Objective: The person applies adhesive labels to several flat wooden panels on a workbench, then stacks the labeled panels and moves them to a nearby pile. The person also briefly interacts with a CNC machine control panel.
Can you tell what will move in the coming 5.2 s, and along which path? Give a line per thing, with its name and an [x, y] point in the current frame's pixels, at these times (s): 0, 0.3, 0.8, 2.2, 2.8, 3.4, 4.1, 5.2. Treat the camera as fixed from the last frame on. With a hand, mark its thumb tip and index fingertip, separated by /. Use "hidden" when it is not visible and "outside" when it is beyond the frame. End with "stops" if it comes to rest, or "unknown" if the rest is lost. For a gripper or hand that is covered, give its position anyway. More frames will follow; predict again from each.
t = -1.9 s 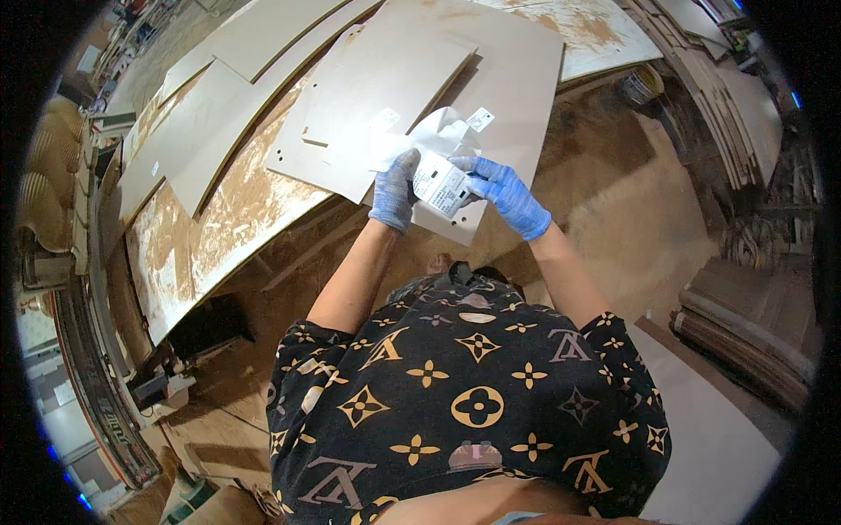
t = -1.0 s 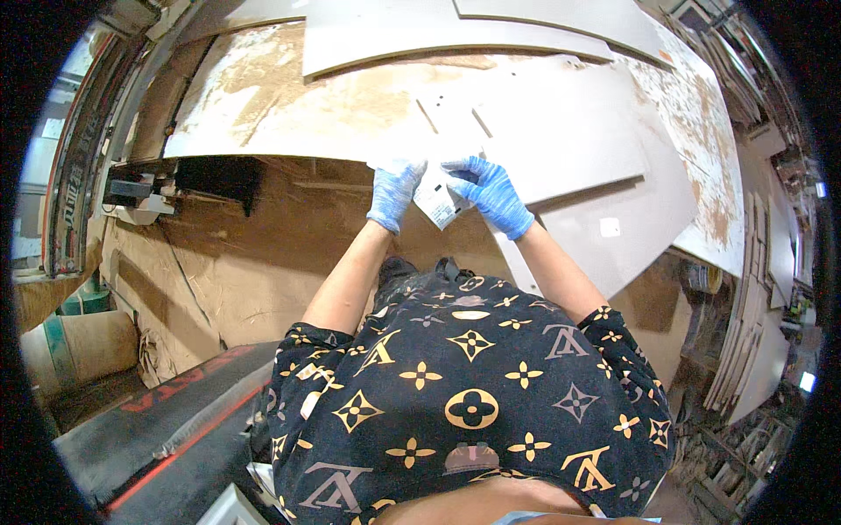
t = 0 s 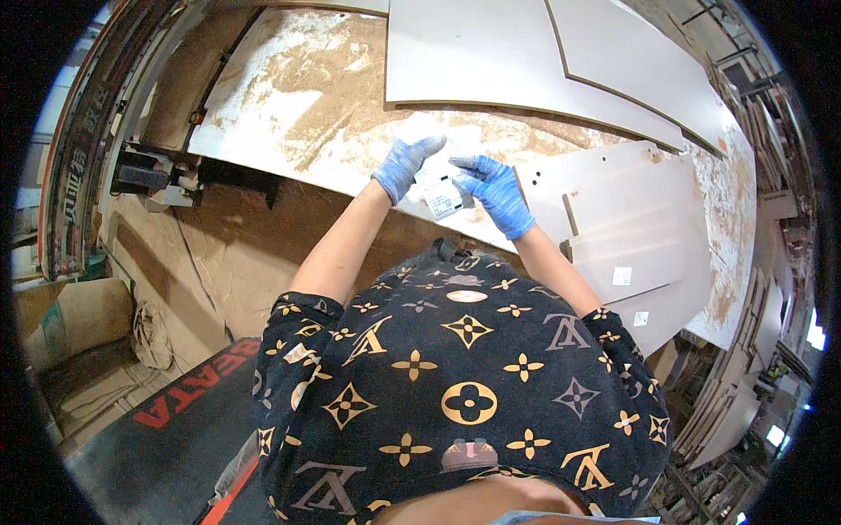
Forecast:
white label backing strip: [431, 171] [440, 150] [451, 146] [414, 94] [415, 94] [381, 172] [352, 191] [506, 442]
white printed label: [443, 198] [443, 193] [443, 187] [633, 57] [621, 86] stops
white printed label: hidden hidden hidden [411, 136] [433, 148] [418, 156] [484, 102] [484, 102]
left hand: [441, 138]/[442, 131] [447, 132]/[449, 129] [454, 126]/[457, 122] [403, 88]/[403, 85] [432, 98]/[427, 95] [368, 161]/[372, 161] [337, 185]/[332, 176] [489, 456]/[498, 436]
right hand: [457, 179]/[453, 162] [461, 176]/[455, 162] [466, 171]/[462, 152] [646, 58]/[662, 60] [443, 122]/[442, 107] [424, 145]/[424, 143] [526, 68]/[543, 60] [481, 460]/[497, 449]

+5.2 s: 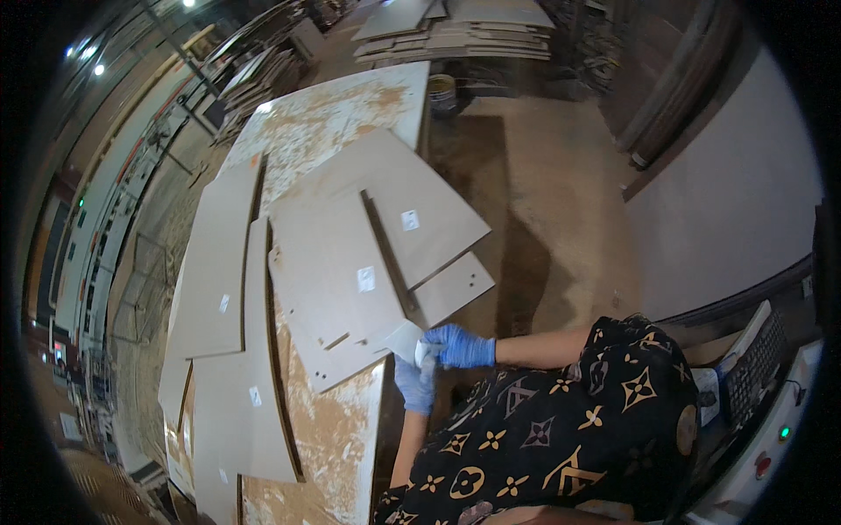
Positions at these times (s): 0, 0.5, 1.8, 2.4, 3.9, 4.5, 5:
white label backing strip: [409, 343] [574, 204] [487, 53] [446, 77] hidden hidden hidden
black computer mouse: hidden hidden hidden hidden [742, 406] [742, 406] [728, 431]
left hand: [424, 352]/[420, 344] [584, 210]/[576, 212] [483, 49]/[488, 51] [432, 72]/[440, 78] [625, 166]/[621, 169] [651, 245]/[652, 248] [632, 243]/[637, 251]
right hand: [427, 359]/[419, 347] [574, 201]/[562, 185] [495, 55]/[492, 51] [522, 76]/[527, 80] [624, 217]/[625, 229] [703, 435]/[702, 463] [694, 457]/[703, 470]

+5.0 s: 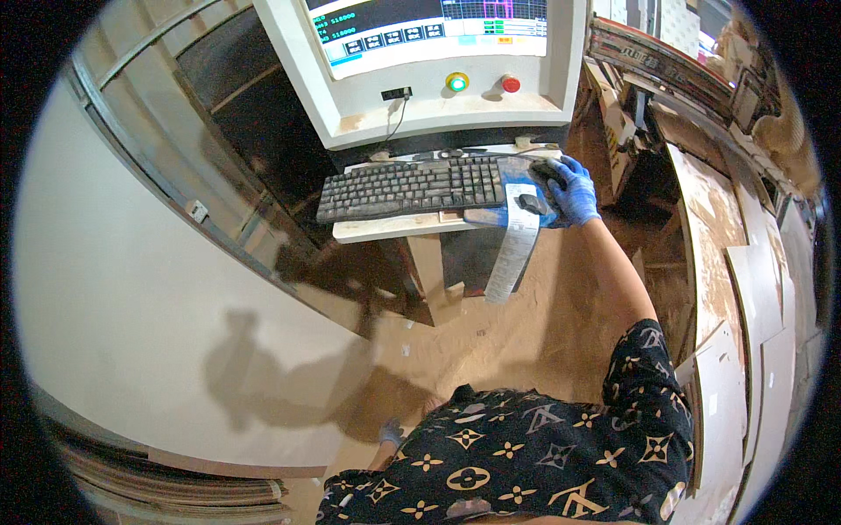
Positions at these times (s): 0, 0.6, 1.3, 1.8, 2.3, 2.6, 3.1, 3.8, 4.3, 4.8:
black computer mouse: [548, 172] [551, 175] [550, 175] [548, 177] [548, 177] [551, 179] [551, 179] [567, 183] stops
large beige wooden panel: [716, 407] [716, 407] [716, 407] [716, 407] [716, 407] [716, 407] [716, 407] [716, 407] [716, 407] [752, 455]
left hand: [405, 435]/[402, 425] [409, 421]/[407, 414] [414, 415]/[411, 411] [414, 422]/[412, 411] [410, 422]/[408, 415] [411, 423]/[407, 415] [407, 422]/[405, 412] [443, 370]/[445, 366] [615, 393]/[616, 382] [667, 373]/[664, 362]
right hand: [554, 182]/[553, 164] [556, 187]/[555, 168] [555, 188]/[554, 169] [554, 188]/[553, 170] [558, 189]/[555, 170] [557, 189]/[553, 173] [559, 191]/[557, 173] [590, 431]/[598, 430] [636, 515]/[629, 515] [613, 472]/[612, 471]

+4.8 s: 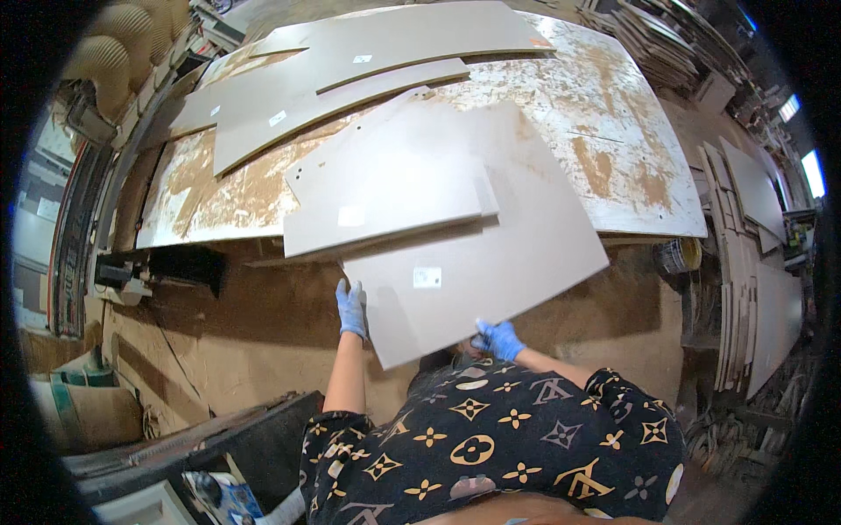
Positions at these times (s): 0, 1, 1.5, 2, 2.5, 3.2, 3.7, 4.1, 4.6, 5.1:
large beige wooden panel: [473, 236] [450, 178] [583, 245] [714, 258] [726, 199] [705, 172] [687, 154] [674, 137] [653, 106] [638, 53]
stack of narrow beige panels: [388, 184] [370, 175] [479, 196] [627, 208] [659, 175] [663, 169] [651, 157] [636, 143] [621, 109] [592, 43]
left hand: [359, 283]/[348, 278] [341, 264]/[345, 263] [414, 272]/[415, 267] [584, 269]/[565, 251] [635, 226]/[615, 212] [650, 226]/[636, 227] [650, 221]/[636, 230] [644, 199]/[634, 205] [633, 152]/[626, 152] [590, 62]/[587, 66]
right hand: [476, 324]/[476, 321] [502, 269]/[497, 267] [565, 315]/[555, 310] [664, 293]/[654, 291] [700, 246]/[699, 245] [692, 178]/[685, 180] [677, 151]/[668, 155] [667, 143]/[658, 150] [654, 124]/[645, 126] [649, 90]/[644, 89]

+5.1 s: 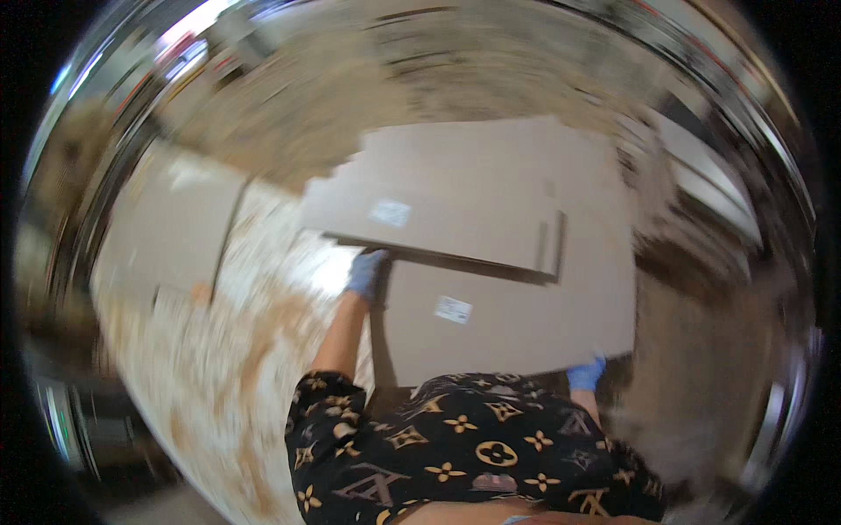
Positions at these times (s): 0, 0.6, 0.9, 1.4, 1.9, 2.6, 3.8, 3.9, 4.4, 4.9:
large beige wooden panel: [506, 282] [683, 180] [703, 166] [728, 160] [654, 6] stops
stack of narrow beige panels: [434, 203] [634, 130] [660, 136] [679, 155] [700, 175] [702, 142] [707, 190] stops
left hand: [382, 256]/[385, 259] [583, 136]/[581, 134] [613, 134]/[611, 137] [643, 163]/[635, 161] [669, 159]/[665, 169] [663, 130]/[655, 131] [390, 211]/[394, 217] [406, 177]/[411, 182] [505, 110]/[519, 121] [511, 80]/[519, 85]
right hand: [578, 347]/[574, 335] [690, 280]/[686, 273] [705, 276]/[702, 269] [732, 278]/[728, 281] [707, 217]/[703, 211] [709, 166]/[704, 166] [531, 100]/[525, 102] [535, 110]/[529, 114] [577, 132]/[574, 133] [584, 106]/[588, 113]

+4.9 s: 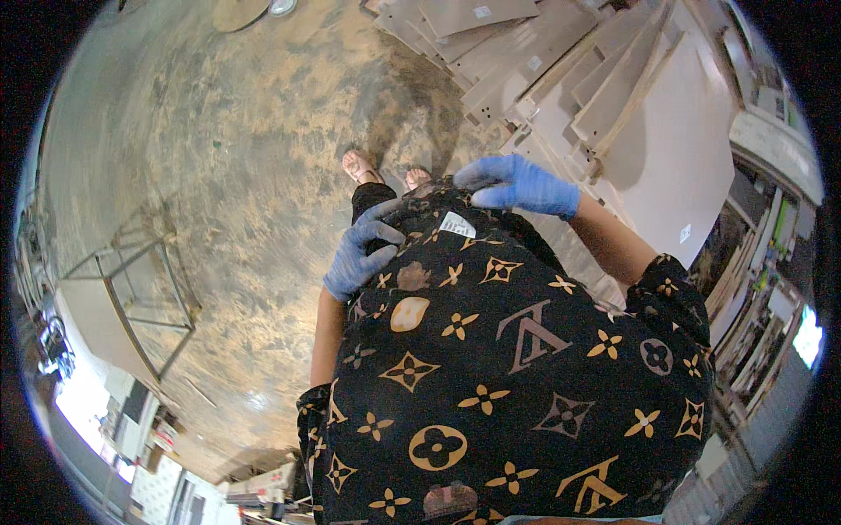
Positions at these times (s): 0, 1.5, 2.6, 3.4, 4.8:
white printed label: [457, 226] [468, 202] [412, 138] [404, 116] hidden
left hand: [396, 250]/[398, 240] [394, 129]/[393, 133] [405, 93]/[402, 92] [392, 108]/[388, 104] [508, 367]/[508, 362]
right hand: [478, 202]/[459, 181] [484, 160]/[489, 165] [423, 125]/[421, 127] [414, 108]/[418, 115] [418, 440]/[415, 436]

